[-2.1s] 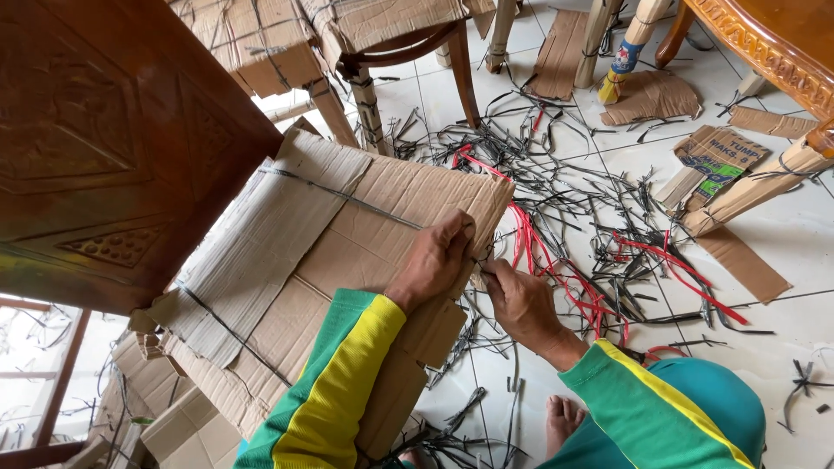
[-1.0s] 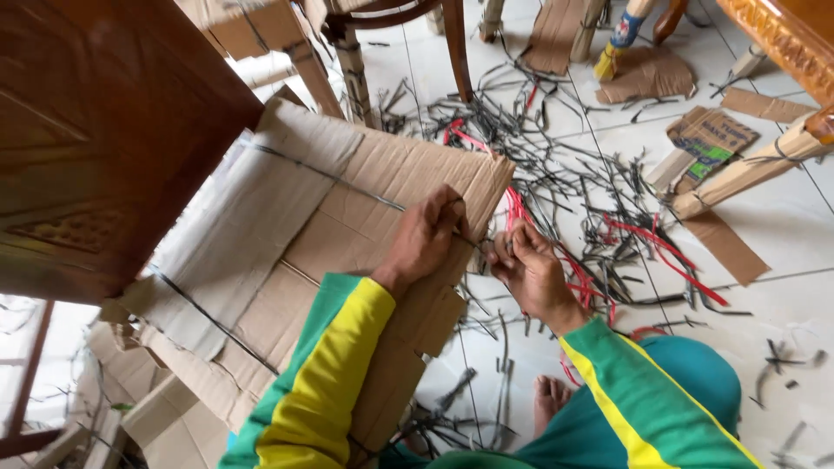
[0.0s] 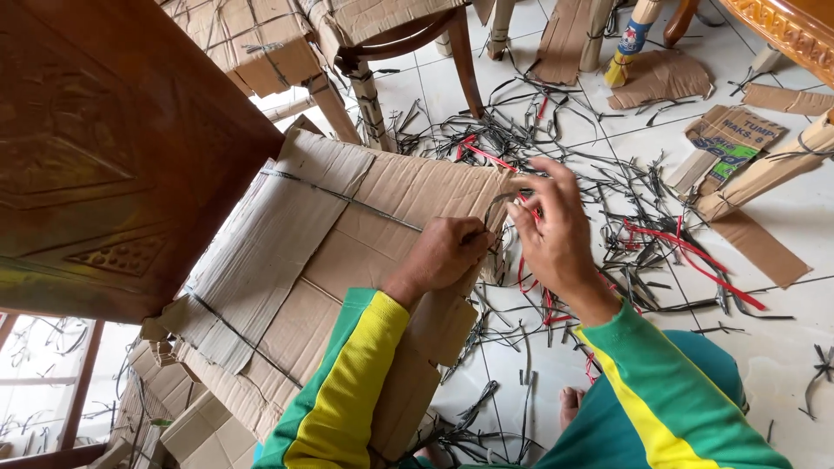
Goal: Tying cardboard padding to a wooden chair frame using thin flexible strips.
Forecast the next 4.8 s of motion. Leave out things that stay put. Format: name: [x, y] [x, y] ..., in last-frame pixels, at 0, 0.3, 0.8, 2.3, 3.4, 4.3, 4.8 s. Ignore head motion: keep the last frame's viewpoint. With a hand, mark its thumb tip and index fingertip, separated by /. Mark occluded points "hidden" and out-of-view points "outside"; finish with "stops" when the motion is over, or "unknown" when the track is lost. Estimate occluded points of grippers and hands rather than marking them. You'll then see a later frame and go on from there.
dark plastic binding strip: [380, 212] [376, 209] [376, 207] [381, 212] [378, 206] [386, 197] [397, 200]
left hand: [486, 241]/[480, 250] [484, 236]/[479, 247] [485, 236]/[484, 242] [479, 246]/[492, 233] [469, 226]/[469, 227] [474, 220]/[480, 220] [465, 222]/[472, 218]
right hand: [512, 201]/[519, 190] [496, 254]/[493, 249] [491, 252]/[491, 252] [490, 248]/[479, 244] [501, 245]/[493, 251] [508, 258]/[508, 269] [550, 324]/[549, 329]

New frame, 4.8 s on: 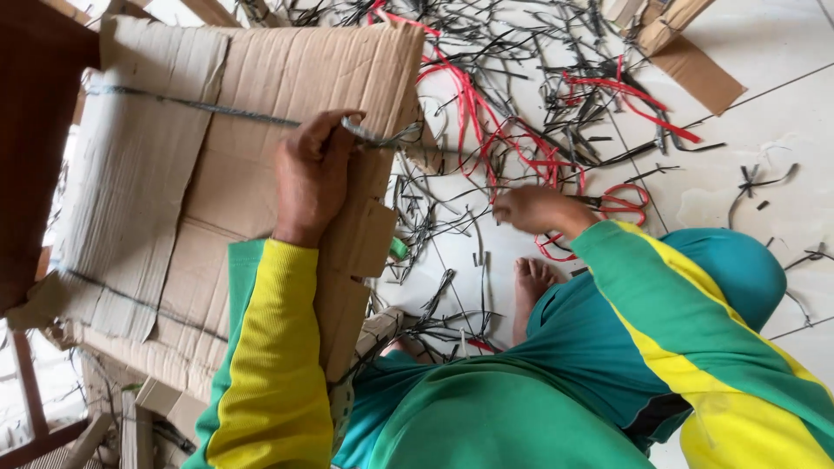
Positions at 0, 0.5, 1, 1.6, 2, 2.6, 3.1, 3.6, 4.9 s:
dark plastic binding strip: [254, 116] [262, 126] [256, 126] [267, 134] [258, 132] [250, 133] [252, 133] [260, 125] [264, 116]
red-handled scissors: [610, 203] [610, 203] [610, 203] [610, 203] [610, 203] [578, 196] [523, 190] [388, 240] [578, 207]
left hand: [356, 125]/[364, 117] [397, 137]/[411, 133] [408, 148]/[417, 145] [417, 162]/[420, 153] [405, 151]/[408, 148] [340, 119]/[356, 114] [302, 122]/[329, 128] [330, 140]/[342, 141] [258, 107]/[250, 77]
right hand: [496, 216]/[497, 221] [498, 254]/[508, 256] [496, 254]/[498, 256] [469, 293]/[466, 284] [517, 224]/[517, 221] [591, 220]/[610, 213] [518, 195]/[536, 178] [436, 243]/[457, 164] [568, 217]/[593, 213]

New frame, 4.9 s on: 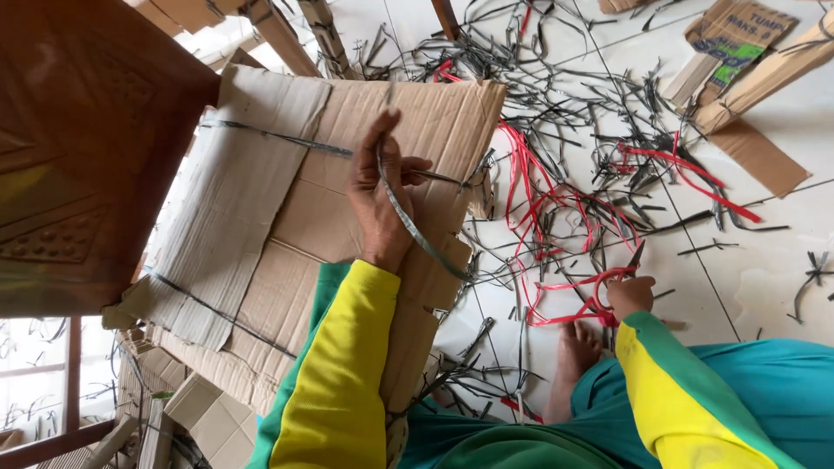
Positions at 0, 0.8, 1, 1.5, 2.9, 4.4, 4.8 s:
short grey strip offcut: [404, 219] [444, 213] [420, 262] [368, 389] [177, 418] [378, 432] [379, 409]
red-handled scissors: [625, 274] [585, 279] [581, 284] [551, 259] hidden hidden hidden
left hand: [388, 138]/[385, 113] [451, 180]/[448, 137] [444, 280]/[425, 220] [398, 412]/[362, 358] [224, 420]/[161, 393] outside outside
right hand: [612, 282]/[637, 282] [589, 288]/[587, 278] [590, 280]/[583, 277] [546, 273]/[537, 265] [499, 269]/[494, 250] [381, 442]/[386, 440] [383, 419]/[391, 422]

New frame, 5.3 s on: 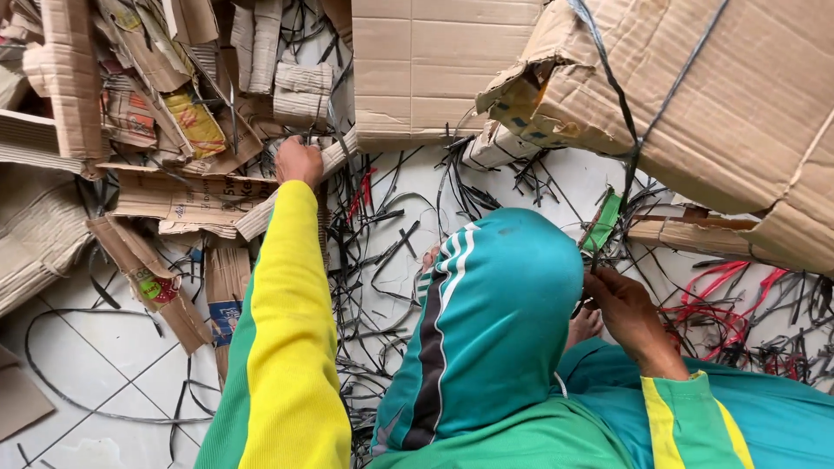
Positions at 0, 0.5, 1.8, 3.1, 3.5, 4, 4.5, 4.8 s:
long grey plastic strip: [308, 135] [326, 110] outside outside outside [771, 335] outside outside
left hand: [313, 147]/[303, 139] [330, 113]/[337, 120] outside [812, 406]/[758, 388] outside outside outside outside
right hand: [587, 277]/[578, 286] [588, 280]/[575, 283] outside outside [781, 434]/[770, 436] [783, 408]/[763, 399] outside outside

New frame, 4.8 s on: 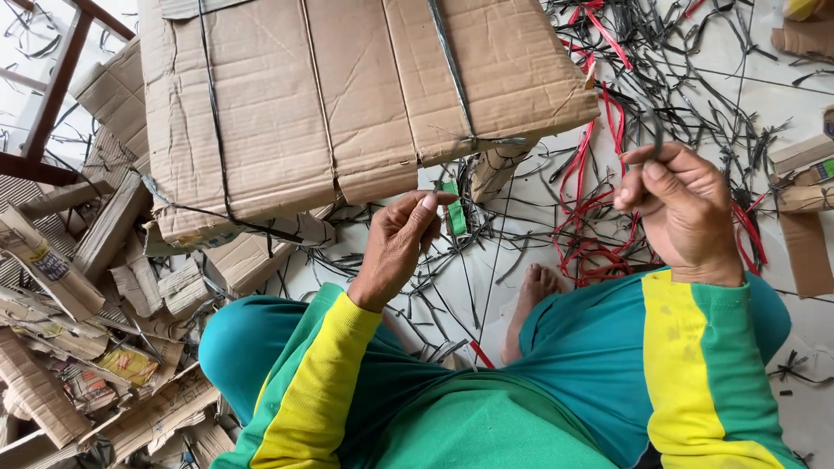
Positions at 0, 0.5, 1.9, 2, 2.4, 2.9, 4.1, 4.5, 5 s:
long grey plastic strip: [443, 195] [447, 177] [483, 225] [488, 222] [488, 229] [486, 235] [492, 236] [498, 245] [536, 278]
left hand: [432, 199]/[456, 200] [439, 198]/[457, 200] [478, 225]/[483, 241] [481, 228]/[485, 245] [476, 236]/[482, 253] [482, 234]/[484, 242] [491, 233]/[489, 242] [498, 251]/[493, 261] [533, 282]/[526, 291]
right hand: [650, 168]/[631, 158] [578, 200]/[559, 197] [500, 217]/[500, 212] [503, 212]/[504, 211] [500, 228]/[488, 187] [493, 238]/[498, 250] [508, 229]/[505, 248] [528, 232]/[521, 218] [548, 270]/[543, 276]

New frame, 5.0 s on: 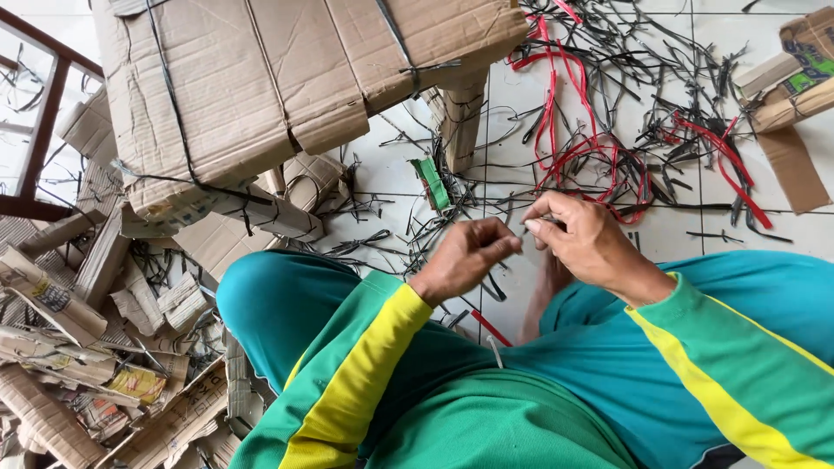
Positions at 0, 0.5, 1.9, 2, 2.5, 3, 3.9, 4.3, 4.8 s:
long grey plastic strip: [521, 234] [507, 216] [450, 236] [431, 218] [430, 202] [432, 190] [451, 198] [462, 208] [464, 199]
thin grey plastic strip: hidden hidden hidden hidden [536, 182] [453, 209] [468, 181] [480, 167] [487, 170]
left hand: [518, 238]/[515, 249] [502, 220]/[502, 234] [432, 215]/[429, 221] [423, 210]/[424, 214] [419, 216]/[429, 198] [429, 197]/[430, 208] [452, 195]/[452, 205] [467, 207]/[466, 214] [469, 202]/[470, 212]
right hand: [532, 224]/[528, 231] [511, 198]/[521, 214] [484, 239]/[482, 246] [497, 251]/[498, 253] [543, 183]/[535, 165] [464, 207]/[469, 220] [477, 177]/[464, 195] [477, 161]/[465, 177] [503, 138]/[485, 152]

